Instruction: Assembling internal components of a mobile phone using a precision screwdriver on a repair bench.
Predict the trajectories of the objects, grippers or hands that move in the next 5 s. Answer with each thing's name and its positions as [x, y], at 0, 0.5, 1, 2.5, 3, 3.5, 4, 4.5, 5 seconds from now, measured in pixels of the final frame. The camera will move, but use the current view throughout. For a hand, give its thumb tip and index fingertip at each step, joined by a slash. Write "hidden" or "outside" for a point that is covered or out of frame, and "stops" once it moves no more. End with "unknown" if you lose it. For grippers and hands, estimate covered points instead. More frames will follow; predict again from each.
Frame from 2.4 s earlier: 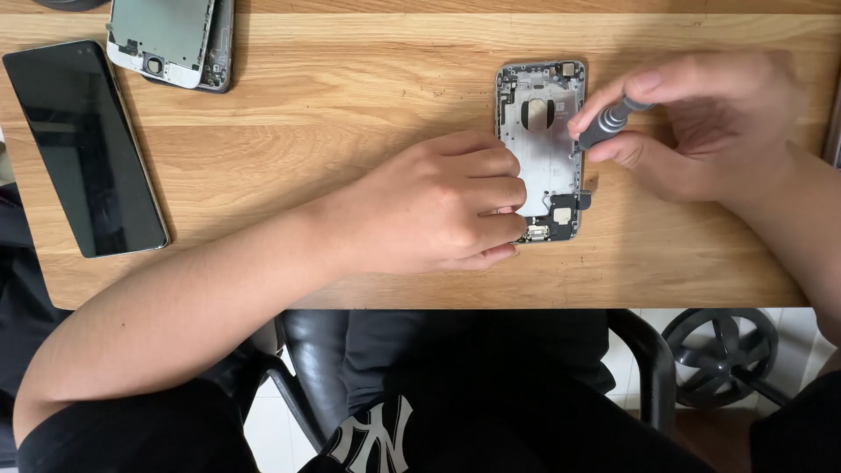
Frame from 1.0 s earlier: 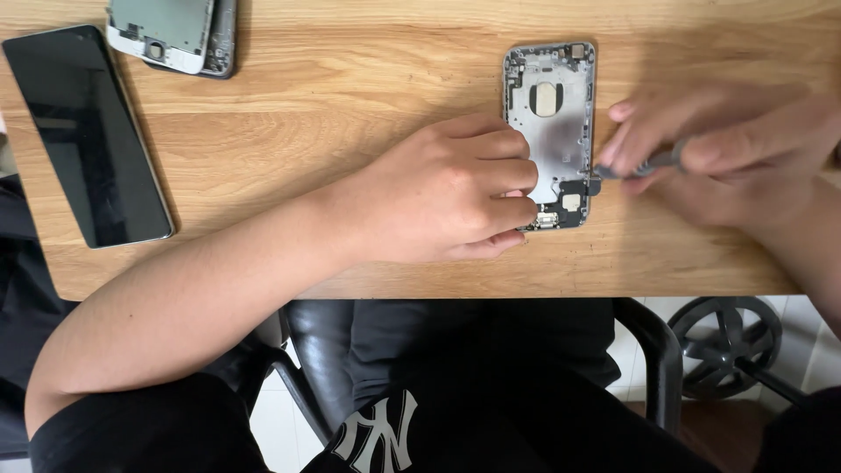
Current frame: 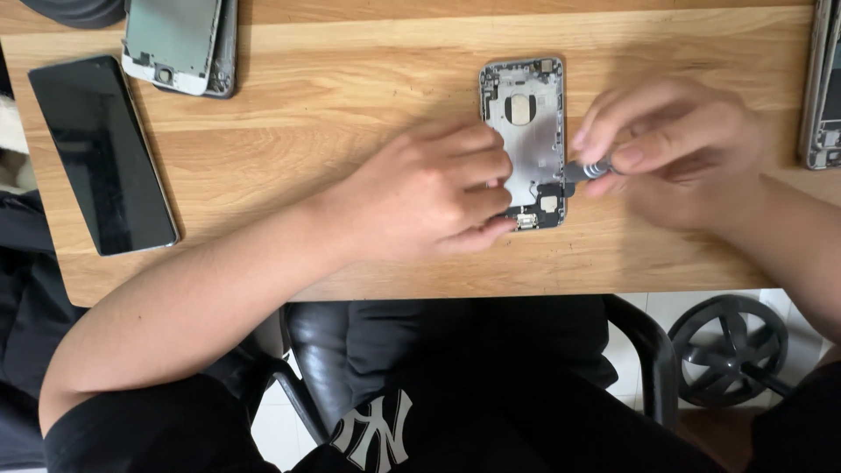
gray precision screwdriver: [593, 169] [589, 161] [586, 166] [565, 168] [562, 173] [572, 185] [574, 184] [573, 182] [565, 184]
left hand: [519, 215]/[492, 210] [528, 222]/[503, 44] [522, 228]/[501, 45] [494, 134]/[483, 145] [486, 136]/[481, 135] [516, 235]/[526, 107] stops
right hand: [582, 202]/[616, 162] [612, 192]/[605, 145] [604, 141]/[613, 158] [551, 200]/[575, 150] [550, 200]/[574, 159] [567, 230]/[616, 178] [589, 168]/[592, 177] [572, 225]/[602, 174] [570, 231]/[586, 177]

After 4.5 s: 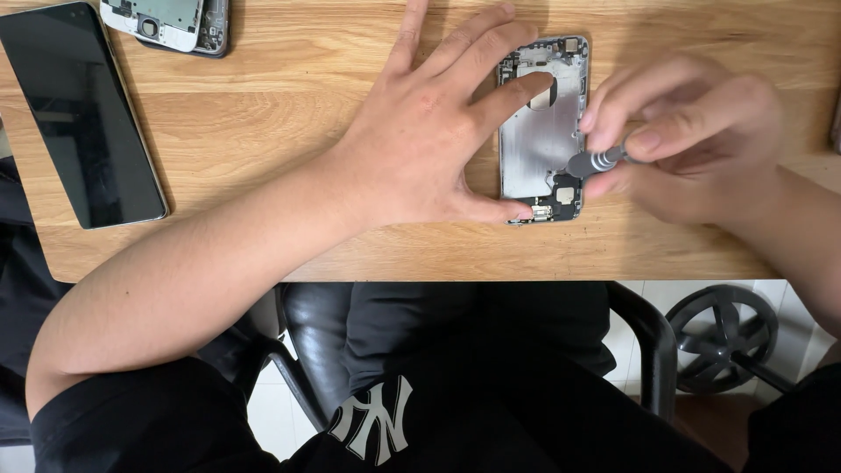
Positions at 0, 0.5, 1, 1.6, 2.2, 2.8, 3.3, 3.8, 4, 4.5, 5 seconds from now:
gray precision screwdriver: [599, 160] [592, 161] [598, 163] [597, 138] [647, 82] [588, 168] [605, 197] [597, 177] [592, 175] [595, 179] [586, 170]
left hand: [528, 222]/[542, 80] [529, 223]/[545, 81] [527, 221]/[541, 80] [528, 222]/[543, 81] [558, 147]/[541, 139] [517, 140]/[537, 74] stops
right hand: [593, 207]/[636, 150] [593, 213]/[620, 152] [612, 136]/[625, 157] [585, 178]/[622, 108] [605, 117]/[737, 32] [580, 192]/[608, 149] [615, 210]/[620, 213] [584, 227]/[633, 178] [618, 194]/[612, 172] [591, 173]/[614, 177] [613, 175]/[597, 165]

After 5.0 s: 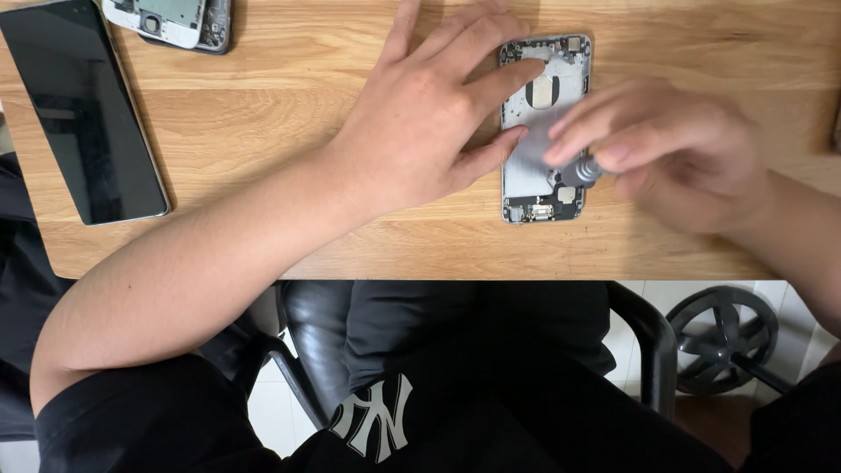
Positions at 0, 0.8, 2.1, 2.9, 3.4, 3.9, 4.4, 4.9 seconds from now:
gray precision screwdriver: [587, 168] [597, 177] [634, 102] [610, 157] [610, 156] [622, 169] [619, 169] [621, 162]
left hand: [521, 137]/[535, 72] [530, 143]/[541, 77] [562, 166]/[559, 155] [524, 126]/[518, 125] [533, 115]/[515, 118] [523, 148]/[540, 98] [526, 145]/[534, 100] [524, 141]/[536, 95]
right hand: [615, 173]/[598, 163] [588, 221]/[628, 178] [577, 145]/[712, 68] [593, 188]/[629, 142] [596, 187]/[629, 140] [642, 184]/[649, 165] [607, 203]/[651, 170] [648, 147]/[662, 151]

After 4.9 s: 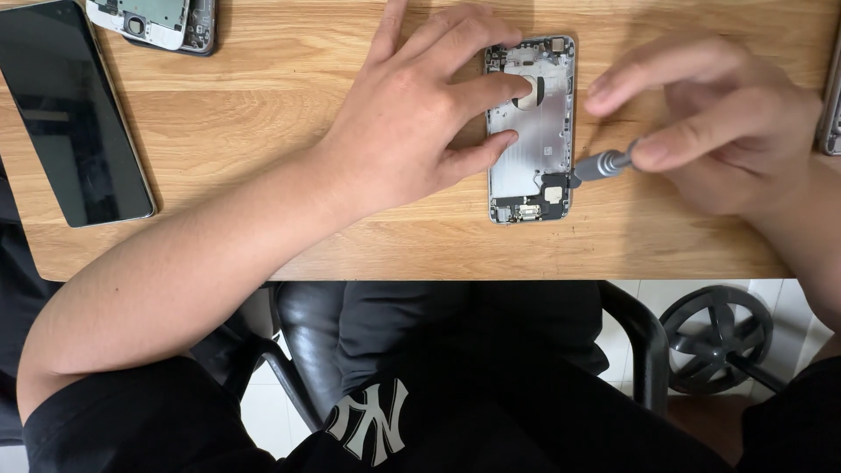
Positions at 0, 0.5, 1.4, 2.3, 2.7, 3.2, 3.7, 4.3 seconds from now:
gray precision screwdriver: [607, 163] [609, 153] [590, 136] [591, 136] [592, 135] [602, 190] [589, 168] [620, 94]
left hand: [512, 142]/[523, 96] [513, 140]/[522, 98] [512, 144]/[514, 116] [512, 143]/[515, 113] [510, 148]/[515, 112] [508, 147]/[518, 112] [507, 152]/[520, 113] [534, 177]/[546, 140]
right hand: [633, 148]/[647, 152] [607, 180]/[644, 135] [575, 185]/[605, 99] [575, 182]/[613, 100] [577, 185]/[608, 100] [593, 238]/[613, 215] [594, 176]/[598, 173] [585, 133]/[693, 54]

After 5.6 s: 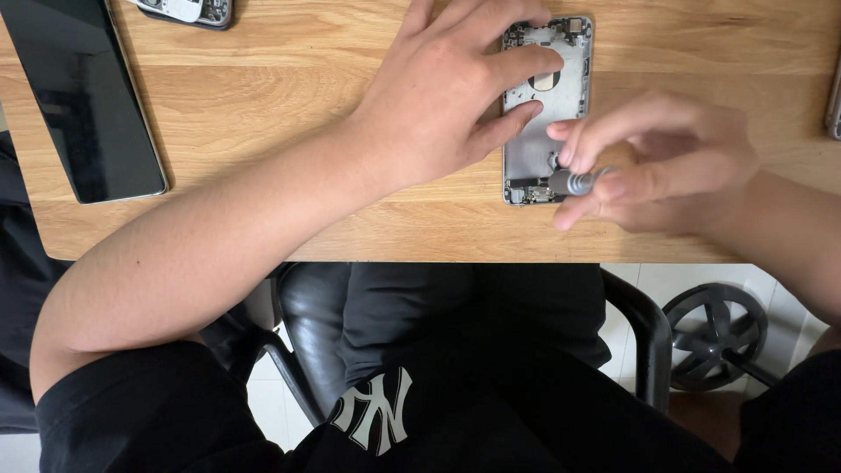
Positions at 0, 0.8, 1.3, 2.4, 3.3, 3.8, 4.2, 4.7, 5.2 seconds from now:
gray precision screwdriver: [578, 184] [580, 177] [569, 169] [597, 119] [626, 81] [658, 51] [568, 153] [566, 159] [584, 182]
left hand: [536, 113]/[553, 70] [538, 126]/[557, 72] [534, 142]/[554, 77] [530, 144]/[553, 78] [532, 137]/[551, 122] [556, 114]/[553, 104] [538, 103]/[545, 53] [527, 101]/[542, 44] [529, 101]/[541, 55]
right hand: [568, 203]/[591, 183] [582, 192]/[602, 183] [596, 193]/[582, 168] [578, 165]/[639, 68] [586, 112]/[694, 22] [607, 76]/outside [547, 184]/[583, 137] [551, 182]/[579, 143] [579, 206]/[601, 184]

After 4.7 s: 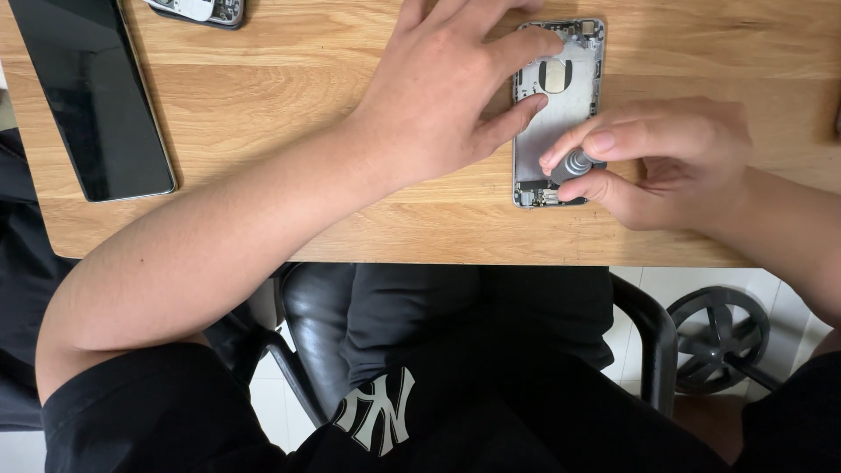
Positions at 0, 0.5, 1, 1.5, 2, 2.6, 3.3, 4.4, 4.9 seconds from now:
gray precision screwdriver: [577, 162] [595, 185] [583, 189] [581, 181] [592, 179] [570, 168] [668, 35] [546, 170] [552, 182]
left hand: [538, 103]/[554, 46] [540, 103]/[553, 57] [538, 105]/[553, 63] [538, 104]/[551, 60] [535, 104]/[550, 62] [534, 106]/[550, 63] [568, 144]/[571, 112] [540, 93]/[563, 51] [536, 92]/[561, 54]
right hand: [561, 185]/[591, 146] [589, 209]/[613, 187] [605, 165]/[600, 193] [571, 240]/[605, 189] [612, 152]/[613, 180] [578, 190]/[581, 165] [613, 81]/outside [535, 177]/[559, 155] [540, 232]/[577, 180]

